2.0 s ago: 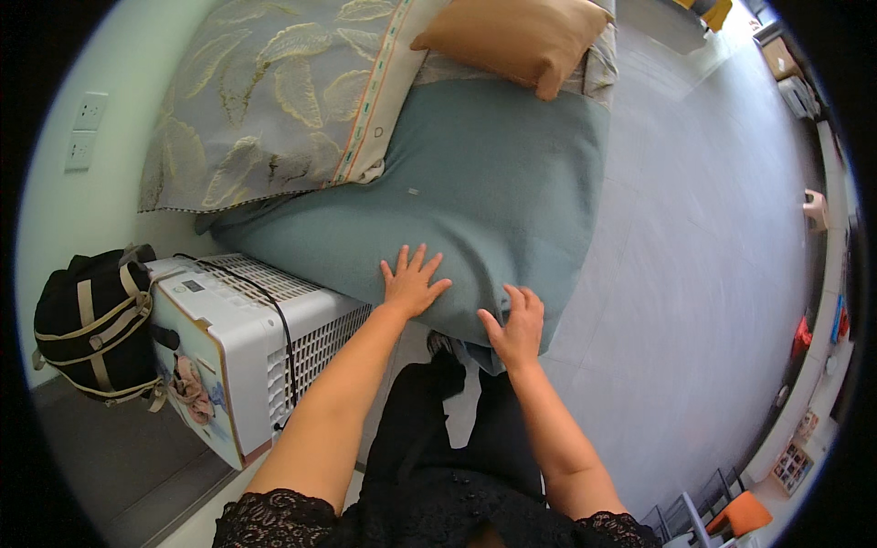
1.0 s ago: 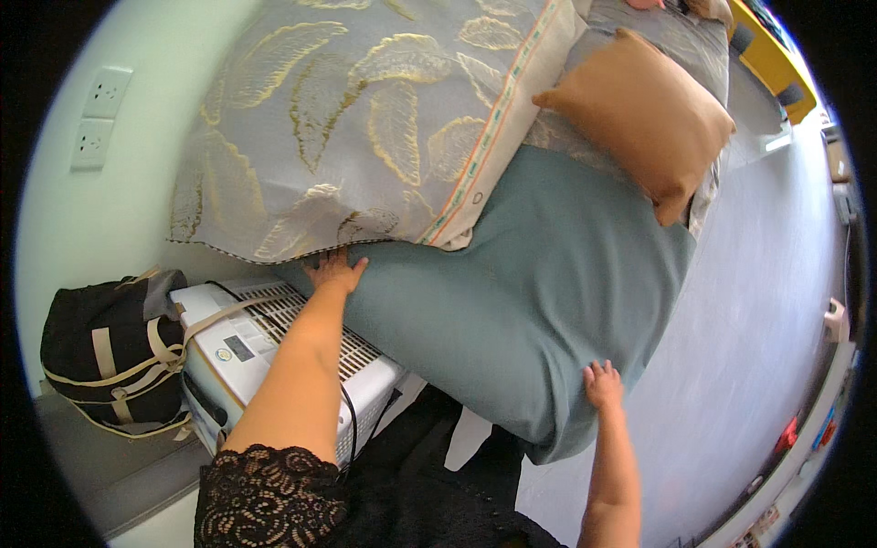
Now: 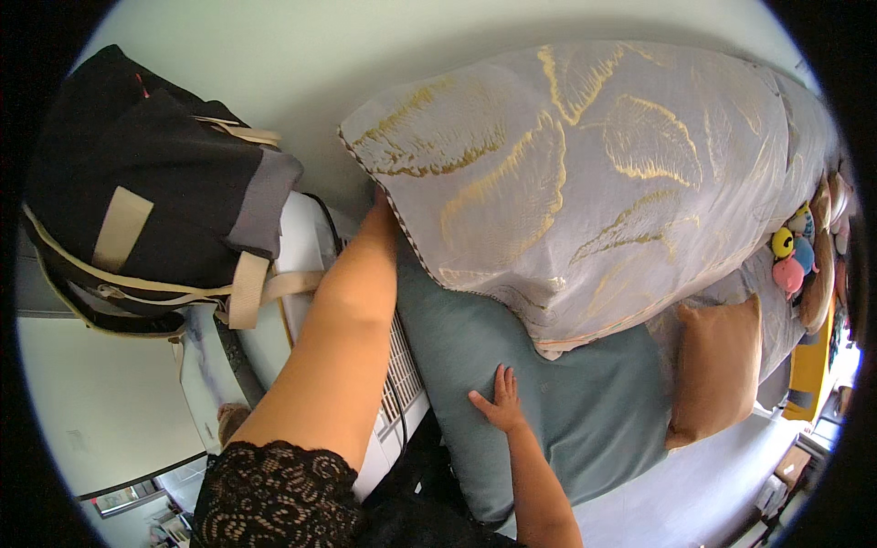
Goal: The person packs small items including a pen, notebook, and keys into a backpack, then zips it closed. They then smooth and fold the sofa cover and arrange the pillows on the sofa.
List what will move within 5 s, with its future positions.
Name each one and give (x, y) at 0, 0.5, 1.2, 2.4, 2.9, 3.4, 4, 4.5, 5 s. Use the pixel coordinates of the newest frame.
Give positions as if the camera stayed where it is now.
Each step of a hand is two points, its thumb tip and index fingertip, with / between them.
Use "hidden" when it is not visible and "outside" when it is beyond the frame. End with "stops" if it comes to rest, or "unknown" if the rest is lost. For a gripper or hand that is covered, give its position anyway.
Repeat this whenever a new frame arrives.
teal sofa cover: (534, 404) (534, 401) hidden (522, 396) (506, 398) (528, 405) (517, 410) (542, 389) (541, 395)
gray leaf-patterned back cushion: (575, 192) (575, 192) (626, 155) (610, 157) (586, 237) stops

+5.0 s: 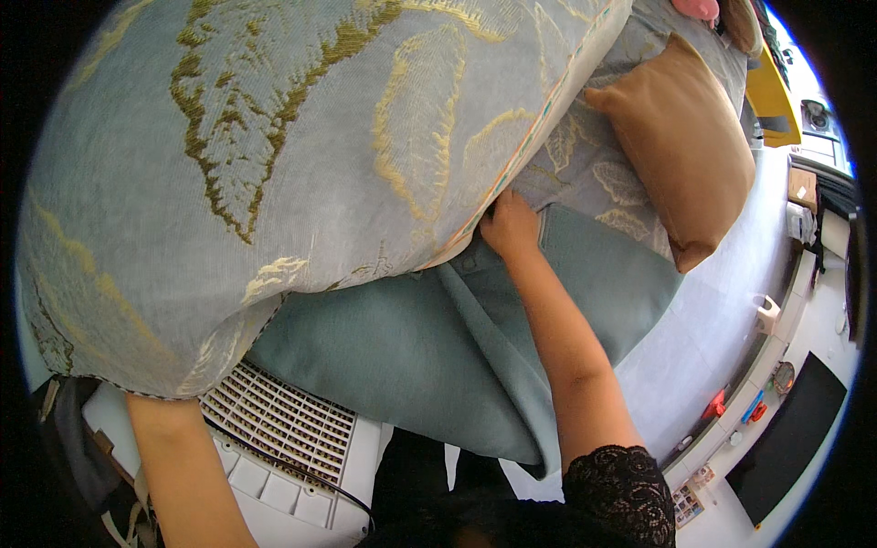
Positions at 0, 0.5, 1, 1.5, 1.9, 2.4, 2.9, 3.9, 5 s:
teal sofa cover: (480, 329) (484, 333) (463, 329) (496, 315) (495, 333) (513, 306) (526, 315) (541, 359) (529, 359)
left hand: (128, 327)/(119, 322) (129, 340)/(117, 333) (129, 323)/(115, 315) (269, 291)/(237, 286) (450, 277)/(453, 254) (473, 214)/(463, 159) (484, 284)/(488, 263) (488, 436)/(503, 421) (445, 412)/(440, 420)
right hand: (490, 211)/(502, 190) (473, 119)/(489, 99) (389, 189)/(399, 150) (390, 305)/(390, 273) (535, 240)/(533, 227) (660, 249)/(669, 247) (524, 379)/(539, 349) (551, 449)/(556, 432) (507, 451)/(504, 441)

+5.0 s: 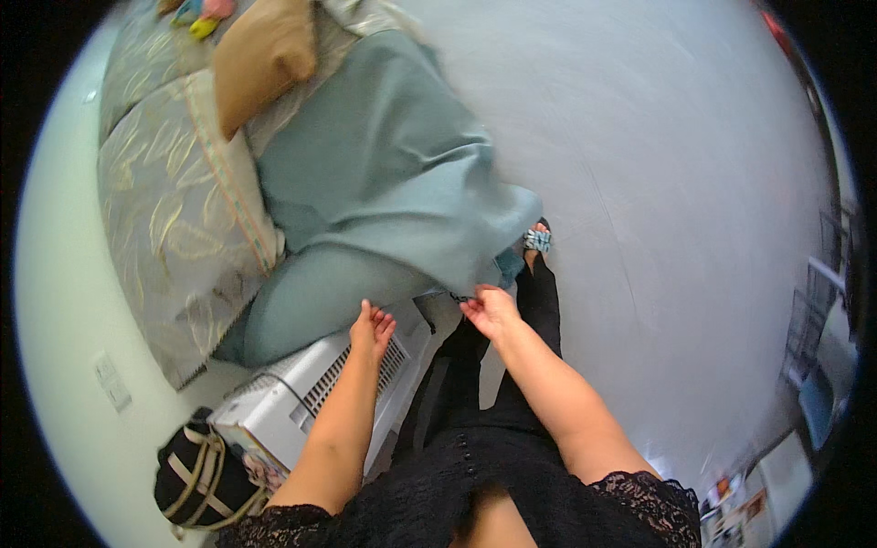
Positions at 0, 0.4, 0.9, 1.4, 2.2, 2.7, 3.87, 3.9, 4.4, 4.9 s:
teal sofa cover: (384, 212) (354, 227) (352, 238) (350, 231) (366, 211) (341, 222) (250, 315) (250, 315) (256, 290) (271, 267)
white air cooler: (295, 411) (295, 411) (295, 411) (295, 411) (295, 411) (295, 411) (321, 416) (322, 417) (268, 413) (268, 413)
left hand: (366, 301)/(375, 309) (376, 291)/(393, 301) (347, 315)/(357, 321) (321, 302)/(339, 315) (319, 281)/(321, 298) (348, 330)/(348, 350) (375, 476)/(377, 466) (376, 476)/(378, 466) (267, 525)/(264, 513) (284, 320)/(296, 336)
right hand: (475, 289)/(475, 283) (497, 280)/(501, 274) (492, 284)/(490, 279) (450, 286)/(460, 290) (416, 278)/(420, 225) (459, 277)/(434, 236) (332, 449)/(293, 408) (332, 449)/(294, 410) (281, 325)/(282, 316) (302, 314)/(288, 305)

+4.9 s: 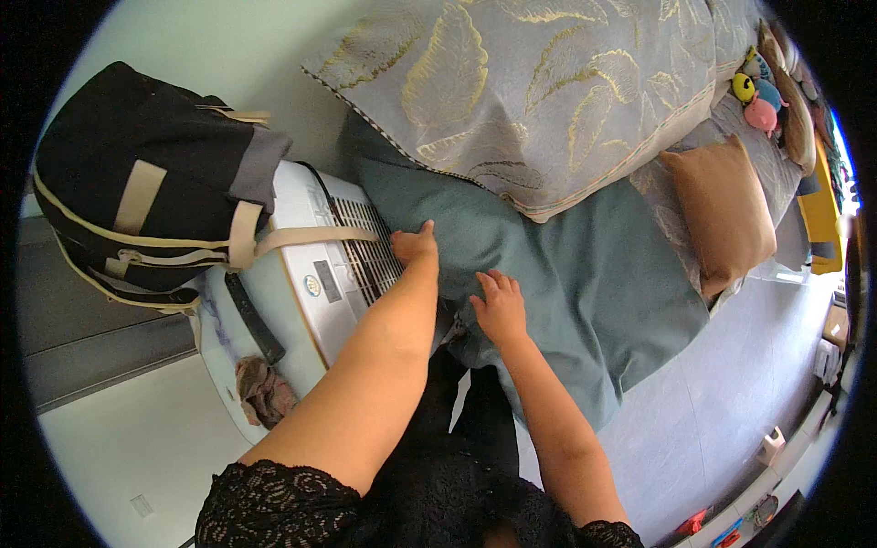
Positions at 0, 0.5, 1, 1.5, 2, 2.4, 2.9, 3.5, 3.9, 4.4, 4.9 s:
teal sofa cover: (548, 281) (536, 275) (544, 273) (556, 270) (564, 287) (577, 311) (578, 309) (575, 311) (571, 310) (570, 318) (582, 319)
left hand: (429, 223)/(405, 237) (389, 185)/(384, 199) (383, 171)/(374, 187) (365, 140)/(356, 149) (500, 256)/(480, 258) (530, 268)/(513, 259) (573, 328)/(563, 317) (569, 308)/(562, 296) (570, 319)/(566, 300) (540, 356)/(550, 324) (506, 360)/(533, 321)
right hand: (476, 297)/(482, 274) (436, 276)/(440, 252) (461, 298)/(463, 261) (420, 263)/(402, 220) (486, 345)/(480, 318) (556, 388)/(579, 376) (584, 357)/(586, 355) (596, 373)/(598, 369) (588, 383)/(598, 375) (557, 436)/(538, 425) (474, 428)/(470, 414)

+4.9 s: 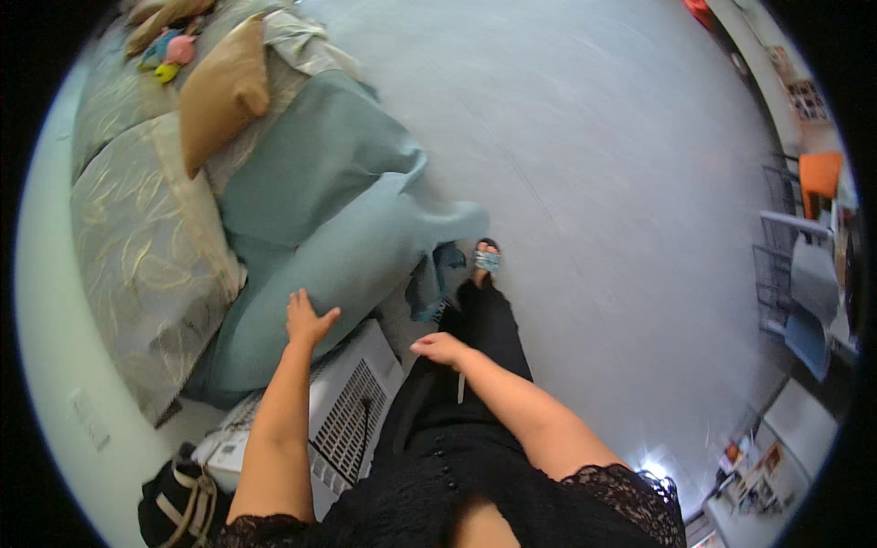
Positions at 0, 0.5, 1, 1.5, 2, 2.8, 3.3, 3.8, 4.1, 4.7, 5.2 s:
teal sofa cover: (329, 219) (304, 239) stops
tan square pillow: (223, 93) (223, 93) (223, 93) (223, 93) (223, 93) (223, 93) (223, 93) (223, 93) (223, 93) (186, 121) (199, 252)
white air cooler: (329, 418) (329, 418) (329, 418) (288, 480) (289, 472) (278, 462) stops
left hand: (333, 313)/(300, 287) (431, 340)/(403, 310) (290, 460)/(256, 472) (292, 515)/(275, 529) (330, 522)/(339, 523) (348, 505)/(368, 522) (398, 217)/(358, 230) (389, 172)/(390, 197) (264, 109)/(286, 132) (139, 136)/(153, 142) (160, 235)/(182, 258)
right hand: (410, 349)/(412, 343) (599, 255)/(597, 258) (430, 213)/(432, 210) (262, 490)/(241, 487) (250, 475)/(235, 477) (279, 385)/(252, 375) (405, 163)/(410, 158) (375, 45)/(382, 46) (311, 26)/(320, 32) (217, 39)/(226, 60) (237, 38)/(245, 42)

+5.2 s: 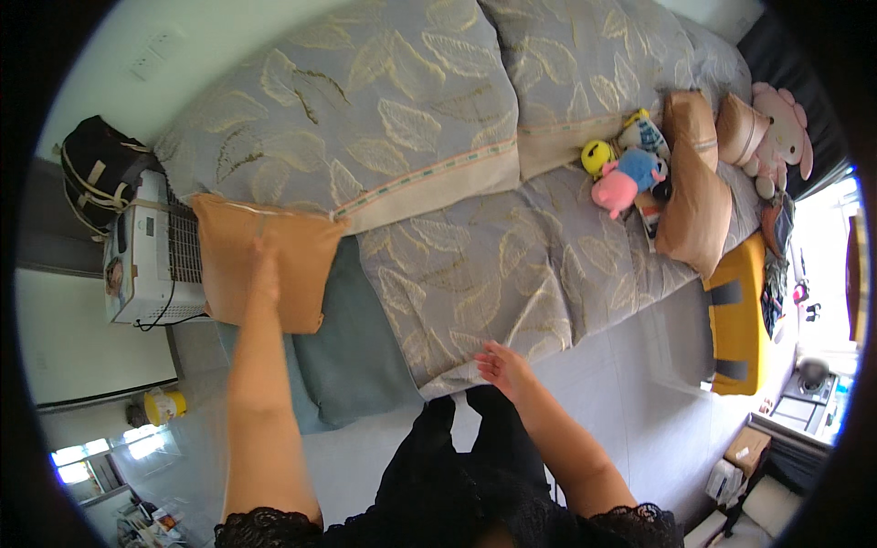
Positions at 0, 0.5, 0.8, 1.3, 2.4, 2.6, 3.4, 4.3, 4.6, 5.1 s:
gray leaf-patterned back cushion: (356, 116) (356, 116) (356, 116) (356, 116) (333, 126) (337, 128) (337, 105) (341, 104) (344, 119) (337, 122)
tan square pillow: (267, 263) (266, 264) (263, 260) (281, 274) (280, 247) stops
left hand: (272, 237)/(266, 240) (299, 248)/(280, 259) (238, 194)/(223, 201) (284, 226)/(268, 230) (212, 100)/(207, 105) (217, 91)/(213, 96) (256, 111)/(239, 92) (206, 129)/(188, 122) (208, 116)/(190, 115) (253, 204)/(245, 206)
right hand: (493, 344)/(485, 347) (555, 302)/(551, 303) (521, 174)/(518, 180) (429, 61)/(435, 87) (393, 1)/(411, 5) outside (370, 54)/(374, 12) (456, 37)/(466, 12) (443, 13)/outside (447, 124)/(453, 114)

